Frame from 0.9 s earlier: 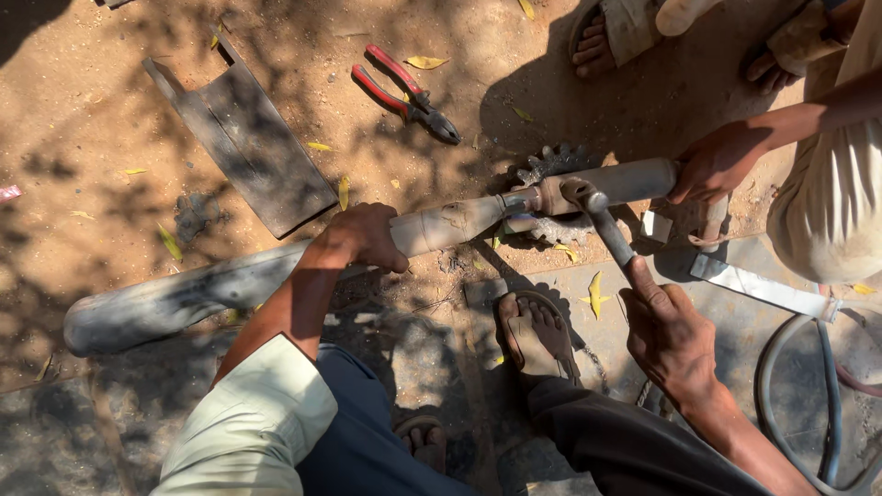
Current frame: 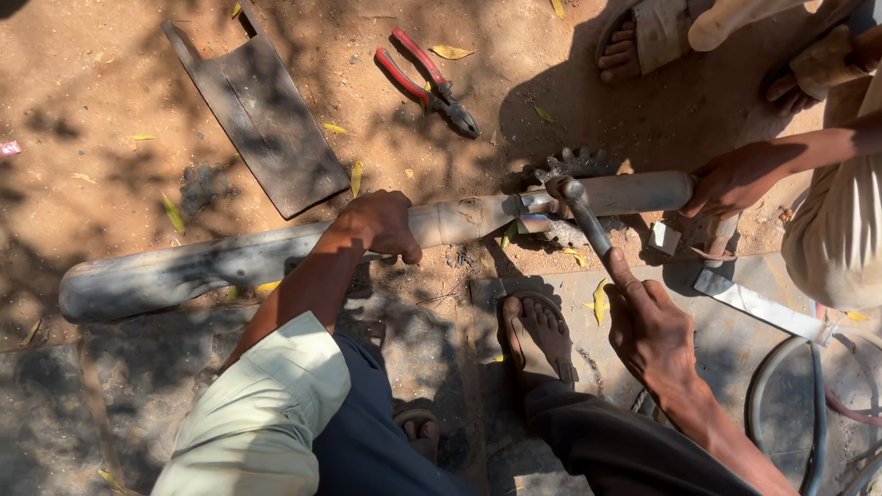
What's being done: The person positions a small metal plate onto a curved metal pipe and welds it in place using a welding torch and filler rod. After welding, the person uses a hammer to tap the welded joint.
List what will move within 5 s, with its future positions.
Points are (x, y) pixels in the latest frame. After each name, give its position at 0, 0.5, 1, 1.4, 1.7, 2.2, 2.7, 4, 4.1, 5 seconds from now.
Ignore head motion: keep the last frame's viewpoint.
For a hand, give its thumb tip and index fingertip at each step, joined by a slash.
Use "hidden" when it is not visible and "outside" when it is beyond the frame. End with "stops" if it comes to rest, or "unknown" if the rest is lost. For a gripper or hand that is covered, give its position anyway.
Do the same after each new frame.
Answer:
ball-peen hammer: (590, 225) (568, 239) (605, 221) (586, 229) (589, 234) (608, 235) (575, 257) (699, 248) (703, 263) (642, 278)
long grey metal exhaust pipe: (375, 236) (373, 234) (375, 234) (367, 228) (369, 229) (368, 239) (376, 241) (420, 269) (419, 268) (403, 254)
left hand: (405, 260)/(392, 246) (408, 262)/(399, 248) (408, 259)/(398, 247) (405, 261)/(398, 243) (409, 263)/(402, 239) (409, 261)/(401, 242) (405, 259)/(399, 231) (453, 291)/(444, 253) (458, 289)/(451, 251) (458, 261)/(454, 231)
right hand: (612, 301)/(612, 257) (608, 307)/(603, 267) (623, 292)/(625, 248) (614, 296)/(615, 254) (612, 298)/(619, 261) (610, 302)/(621, 258) (603, 307)/(595, 265) (720, 338)/(731, 267) (724, 353)/(735, 286) (687, 348)/(679, 298)

